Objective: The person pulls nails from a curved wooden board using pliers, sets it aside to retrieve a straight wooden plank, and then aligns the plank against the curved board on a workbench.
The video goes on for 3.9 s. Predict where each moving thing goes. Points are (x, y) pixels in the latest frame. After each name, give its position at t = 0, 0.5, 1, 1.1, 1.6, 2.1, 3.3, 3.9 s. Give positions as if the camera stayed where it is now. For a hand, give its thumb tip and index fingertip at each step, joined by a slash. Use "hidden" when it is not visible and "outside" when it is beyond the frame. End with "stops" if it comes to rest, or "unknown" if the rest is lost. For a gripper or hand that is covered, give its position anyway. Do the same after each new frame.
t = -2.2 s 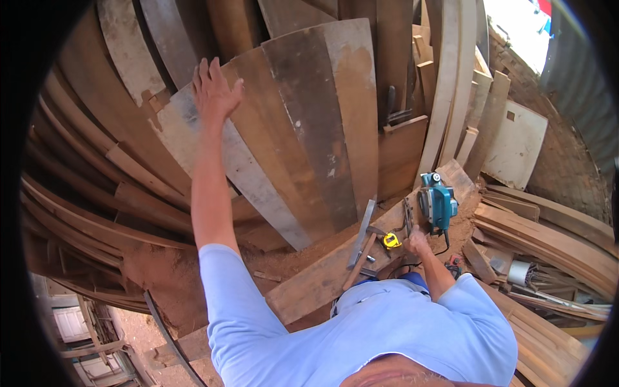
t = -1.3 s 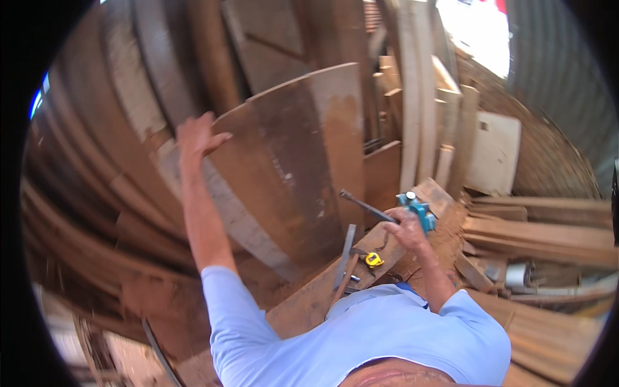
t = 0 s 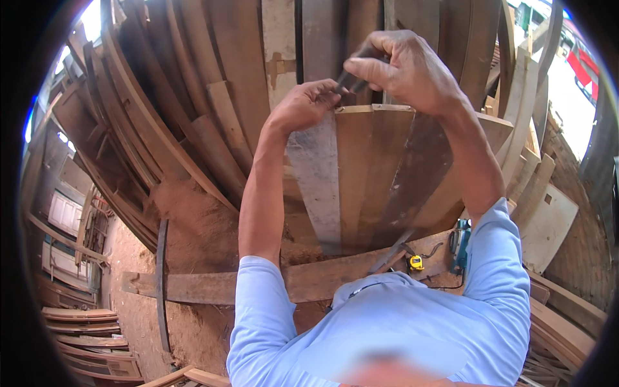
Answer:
black-handled pincer pliers: (356, 72) (346, 53) (353, 57) (354, 57) (350, 55) (352, 57) (405, 118) (371, 68)
left hand: (339, 96)/(343, 91) (339, 91)/(342, 83) (341, 90)/(339, 90) (340, 90)/(338, 89) (337, 91)/(333, 86) (337, 93)/(332, 92) (339, 130)/(346, 100) (332, 128)/(339, 105)
right hand: (353, 67)/(365, 67) outside/(341, 19) outside/(350, 2) outside/(351, 2) outside outside (485, 140)/(472, 133) (415, 2)/(397, 16)

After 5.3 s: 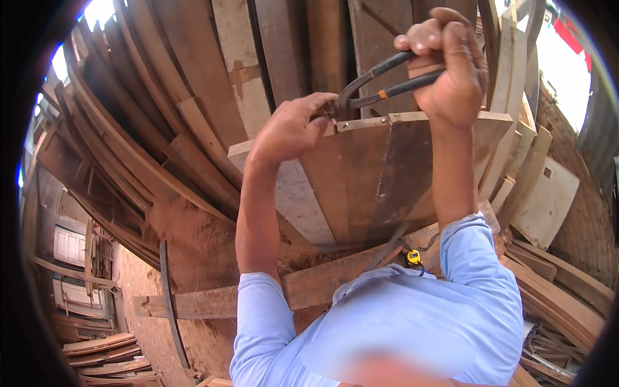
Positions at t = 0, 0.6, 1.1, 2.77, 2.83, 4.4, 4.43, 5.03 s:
black-handled pincer pliers: (387, 79) (382, 73) (338, 87) (361, 75) (364, 75) (421, 119) (421, 112) (396, 78)
left hand: (329, 115)/(334, 100) (321, 110)/(327, 108) (323, 107)/(329, 94) (344, 102)/(345, 103) (344, 103)/(345, 104) (339, 100)/(340, 104) (340, 100)/(340, 104) (354, 118)/(347, 106)
right hand: (480, 29)/(457, 10) (426, 43)/outside (325, 28)/(335, 6) outside outside (514, 71)/(483, 57) (513, 55)/(474, 33) outside

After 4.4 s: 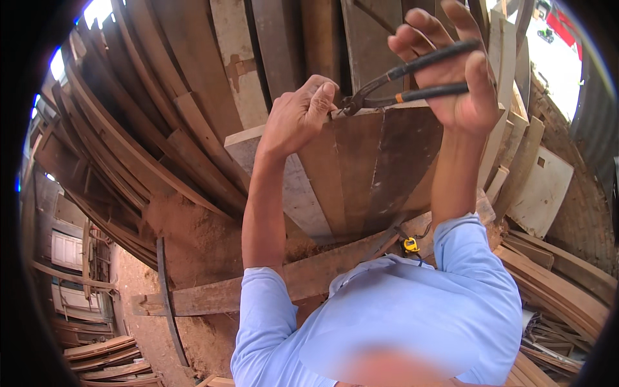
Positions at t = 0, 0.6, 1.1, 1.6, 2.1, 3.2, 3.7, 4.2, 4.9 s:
black-handled pincer pliers: (404, 83) (382, 58) (362, 53) (366, 56) (378, 58) (408, 81) (438, 124) (414, 77) (397, 62)
left hand: (332, 82)/(332, 89) (346, 102)/(339, 92) (346, 85)/(334, 94) (346, 81)/(340, 82) (344, 82)/(335, 91) (338, 93)/(341, 96) (339, 108)/(345, 103) (334, 113)/(334, 113) (332, 105)/(333, 108)
right hand: (483, 27)/(448, 13) outside outside outside outside/(411, 4) (490, 39)/(461, 31) (527, 126)/(505, 121) (491, 18)/(466, 14) (468, 2)/outside

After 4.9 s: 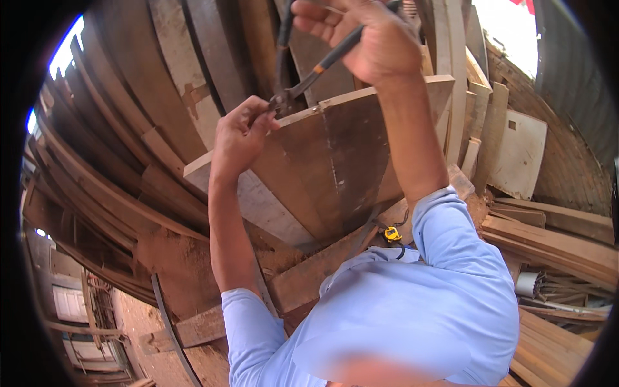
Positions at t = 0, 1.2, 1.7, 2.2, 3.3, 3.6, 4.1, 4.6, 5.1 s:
black-handled pincer pliers: (306, 56) (299, 63) (290, 67) (285, 71) (274, 76) (272, 80) (273, 80) (296, 72) (305, 61)
curved wooden board of joined planks: (319, 174) (312, 175) (309, 180) (310, 180) (308, 182) (308, 181) (309, 182) (322, 172) (324, 168)
left hand: (270, 113)/(271, 115) (302, 111)/(300, 112) (305, 109)/(305, 108) (298, 104)/(299, 102) (301, 118)/(302, 116) (298, 118)/(299, 116) (294, 116)/(293, 113) (284, 109)/(278, 112) (284, 106)/(279, 109)
right hand: outside outside/(268, 9) outside outside/(247, 7) outside/(196, 31) outside/(198, 37) outside/(221, 40) outside/(274, 28) outside/(259, 12)

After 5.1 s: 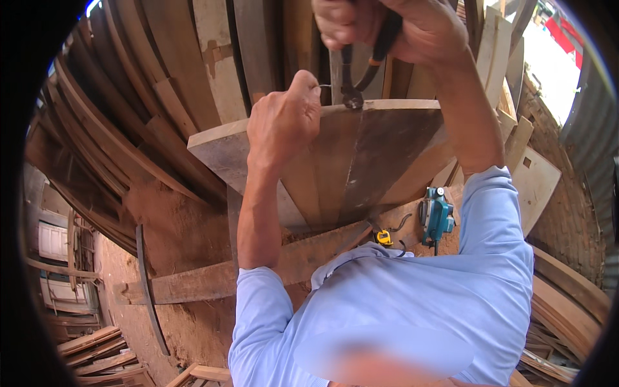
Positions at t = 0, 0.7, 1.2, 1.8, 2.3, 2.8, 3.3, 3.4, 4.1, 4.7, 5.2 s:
black-handled pincer pliers: (364, 56) (322, 47) (335, 44) (416, 81) (373, 38) (405, 52) (430, 70) (399, 53) (499, 89) (383, 51) (388, 60)
curved wooden board of joined planks: (340, 166) (336, 158) (336, 159) (341, 155) (342, 151) (339, 155) (345, 162) (338, 163) (336, 162) (335, 170) (331, 178)
small metal nails: (323, 86) (317, 83) (320, 85) (308, 95) (310, 83) (313, 88) (320, 97) (314, 95) (314, 90) (305, 78) (298, 78)
left hand: (314, 89)/(307, 90) (313, 87)/(306, 87) (310, 89)/(304, 91) (301, 97)/(297, 97) (303, 86)/(298, 88) (304, 92)/(300, 93) (311, 97)/(306, 101) (308, 96)/(302, 99) (309, 92)/(303, 95) (300, 79)/(301, 85) (301, 83)/(298, 89)
right hand: outside outside outside (510, 56)/(491, 60) outside (482, 16)/(454, 24) (497, 38)/(463, 30) outside (580, 112)/(564, 106) (460, 19)/(429, 23) (483, 35)/(445, 31)

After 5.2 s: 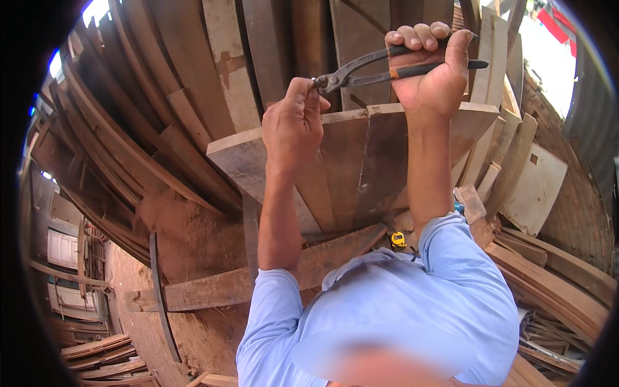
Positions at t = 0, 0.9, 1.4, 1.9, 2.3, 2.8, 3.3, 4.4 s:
black-handled pincer pliers: (394, 64) (403, 103) (394, 99) (459, 163) (490, 188) (472, 189) (465, 197) hidden
curved wooden board of joined planks: (348, 174) (346, 166) (348, 156) (360, 155) (383, 160) (386, 173) (383, 166) (354, 186)
small metal nails: (314, 83) (330, 79) (319, 78) (313, 71) (308, 84) (260, 114) (283, 105) hidden
left hand: (317, 88)/(314, 94) (325, 87)/(324, 88) (319, 82)/(316, 84) (314, 75)/(311, 77) (302, 83)/(299, 86) (258, 116)/(264, 118) (279, 108)/(281, 111) (302, 301)/(307, 302)
right hand: (473, 34)/(440, 34) (449, 87)/(438, 27) (426, 105)/(437, 60) (469, 144)/(459, 142) (485, 184)/(490, 188) (467, 190)/(476, 191) (469, 187)/(474, 182) (354, 100)/(366, 85)

